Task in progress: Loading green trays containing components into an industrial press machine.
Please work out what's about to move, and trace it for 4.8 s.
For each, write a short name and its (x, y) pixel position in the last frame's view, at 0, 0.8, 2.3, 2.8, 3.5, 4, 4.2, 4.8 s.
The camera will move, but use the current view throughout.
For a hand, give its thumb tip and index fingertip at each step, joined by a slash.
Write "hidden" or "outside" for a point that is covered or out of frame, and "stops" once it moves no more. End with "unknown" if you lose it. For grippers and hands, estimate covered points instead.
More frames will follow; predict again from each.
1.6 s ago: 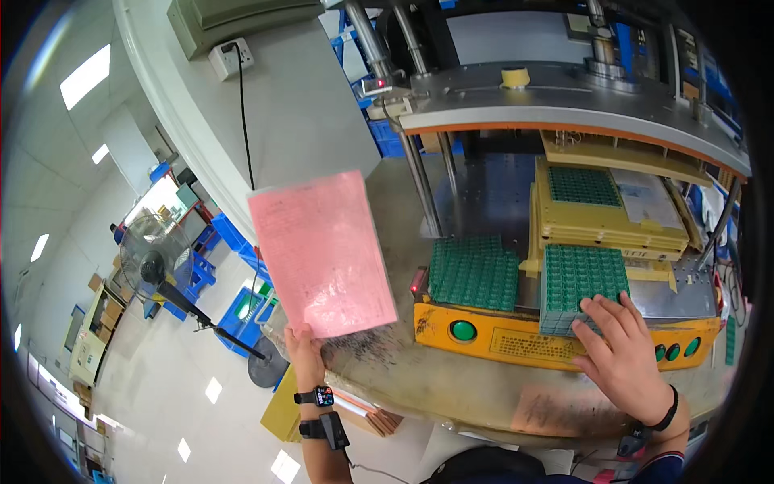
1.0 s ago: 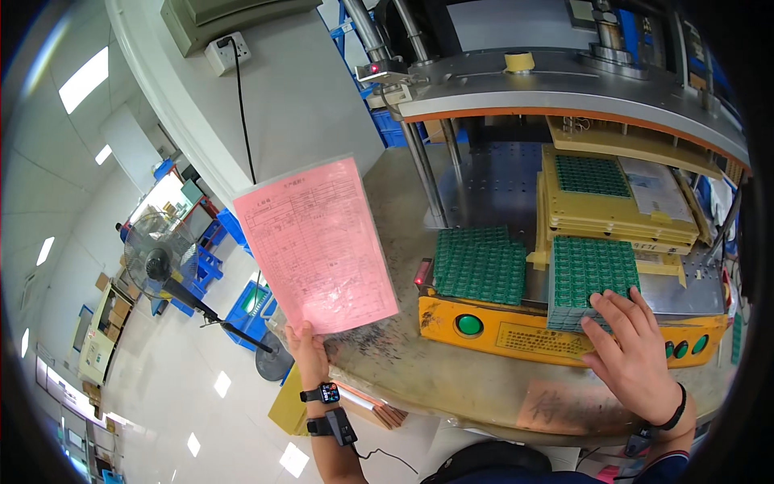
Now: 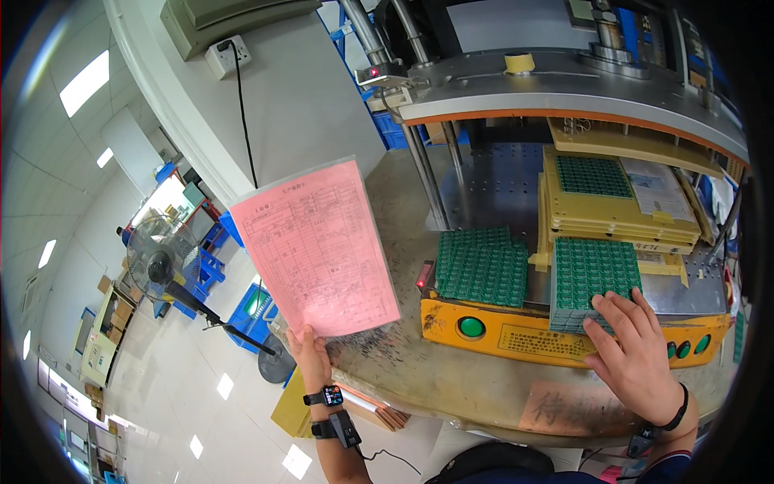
pink sheet in plastic sleeve: (317, 250) (318, 251) (391, 244) stops
green circuit board tray: (595, 275) (595, 275) (595, 275) (605, 198) (588, 176) (584, 177) (581, 177) (589, 177)
left hand: (306, 326)/(297, 315) (307, 325)/(298, 316) (547, 176)/(566, 158) (457, 357)/(466, 332) (471, 378)/(471, 369) (472, 376)/(470, 368) (469, 373)/(465, 364) (474, 379)/(471, 369)

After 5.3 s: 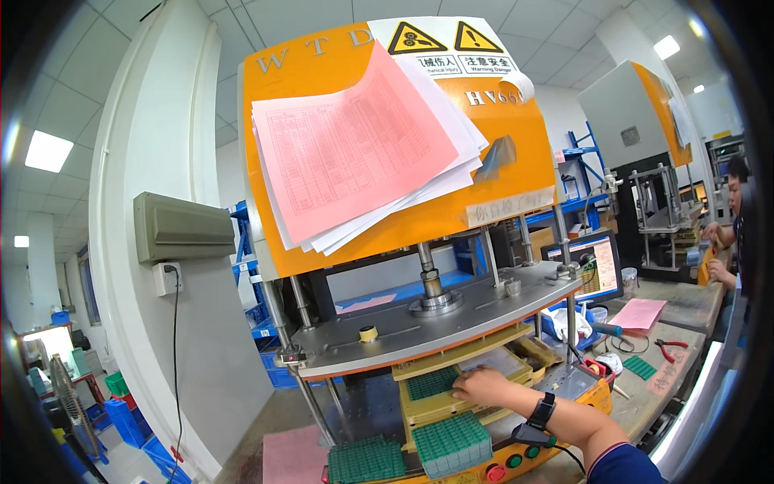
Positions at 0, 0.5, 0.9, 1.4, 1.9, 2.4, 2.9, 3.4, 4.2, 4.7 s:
green circuit board tray: (433, 382) (433, 382) (433, 382) (433, 382) (433, 383) (433, 383) (432, 384) (399, 388) (368, 461) (368, 461)
green circuit board tray: (451, 437) (451, 437) (451, 437) (451, 437) (451, 437) (451, 437) (451, 437) (456, 428) (430, 383) (430, 382)
left hand: outside outside outside outside outside outside (425, 393)/(415, 384) (383, 412)/(394, 391) outside outside
right hand: (454, 397)/(458, 388) (462, 467)/(453, 446) (473, 474)/(460, 447) (468, 478)/(455, 449) (459, 477)/(449, 449) (460, 466)/(449, 445) (479, 450)/(460, 438) (489, 436)/(467, 425) (447, 390)/(438, 381) (444, 391)/(437, 381)

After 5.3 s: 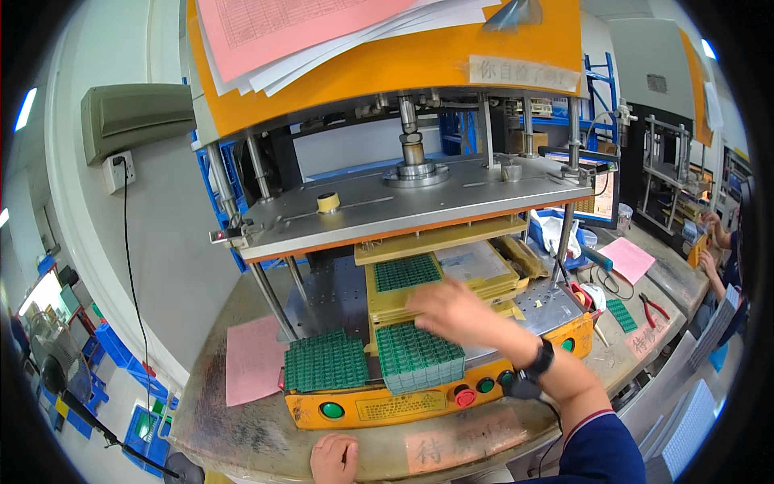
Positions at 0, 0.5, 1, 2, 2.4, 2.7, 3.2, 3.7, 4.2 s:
green circuit board tray: (406, 271) hidden hidden (408, 271) (361, 290) (325, 362) stops
green circuit board tray: (417, 346) (417, 346) (417, 346) (417, 346) (417, 346) (424, 313) (401, 273) (401, 273) (407, 272)
left hand: (354, 445)/(349, 443) (344, 442)/(338, 438) (351, 442)/(344, 439) (400, 285)/(397, 253) (336, 316)/(343, 294) (332, 421)/(334, 396) (367, 458)/(363, 450) (369, 457)/(364, 451) (363, 452)/(354, 443)
right hand: (418, 328)/(413, 311) (423, 385)/(416, 369) (419, 385)/(407, 369) (434, 379)/(426, 357) (452, 367)/(431, 349) (451, 333)/(437, 314) (416, 285)/(408, 270) (414, 284)/(408, 271) (414, 331)/(408, 306)

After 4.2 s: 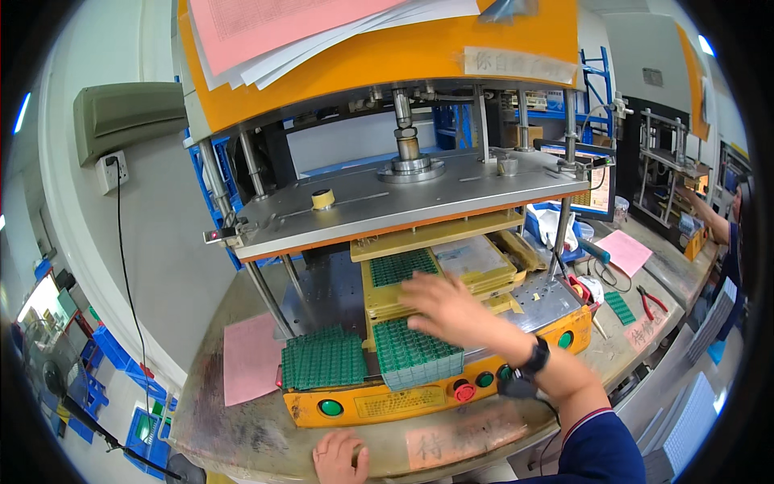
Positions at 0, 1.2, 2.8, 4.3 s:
left hand: (363, 449)/(354, 441) (344, 380)/(327, 327) (347, 387)/(351, 334) (333, 386)/(337, 333)
right hand: (412, 327)/(405, 301) (427, 391)/(416, 369) stops

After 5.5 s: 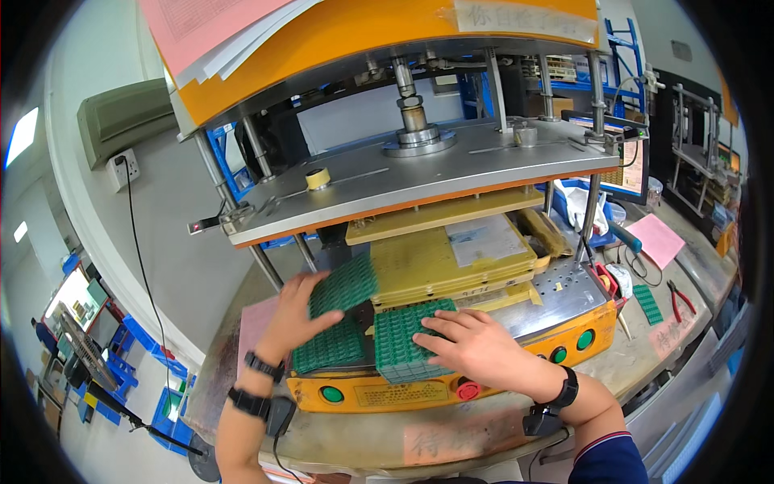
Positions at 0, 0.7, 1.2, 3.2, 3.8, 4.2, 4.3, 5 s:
green circuit board tray: (342, 286) (332, 343) stops
green circuit board tray: (415, 334) (414, 332) (414, 335) (405, 247) (404, 250) (404, 252) (402, 252) hidden
left hand: (343, 317)/(327, 273) (357, 436)/(359, 431) (376, 440)/(370, 438) (374, 439)/(368, 439) (374, 439)/(369, 438) (369, 436)/(365, 437) (366, 435)/(362, 435) (353, 427)/(344, 419)
right hand: (434, 361)/(425, 338) (435, 364)/(426, 321) (438, 365)/(418, 320) (424, 259)/(416, 241) (423, 263)/(418, 245) (420, 265)/(419, 249) (420, 270)/(418, 253) (415, 383)/(407, 356)

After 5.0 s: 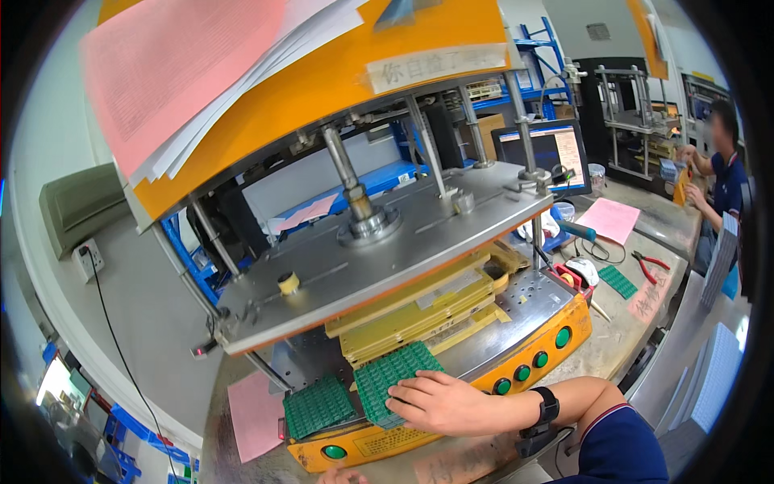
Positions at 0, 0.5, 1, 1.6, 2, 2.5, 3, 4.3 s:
green circuit board tray: hidden hidden (377, 313) (370, 301) (364, 302) (317, 406) stops
green circuit board tray: (397, 380) (397, 380) (397, 380) (397, 380) (397, 380) (394, 343) (367, 304) (370, 307)
left hand: (364, 477)/(354, 472) (369, 476)/(363, 476) (359, 463)/(352, 459) (369, 321)/(351, 283) (361, 324)/(340, 289) (316, 441)/(296, 414) (373, 483)/(367, 480) (366, 480)/(353, 471)
right hand: (408, 423)/(394, 401) (405, 415)/(385, 400) (409, 414)/(393, 401) (423, 398)/(406, 380) (423, 398)/(407, 379) (425, 357)/(408, 339) (386, 312)/(375, 298) (402, 413)/(394, 394)

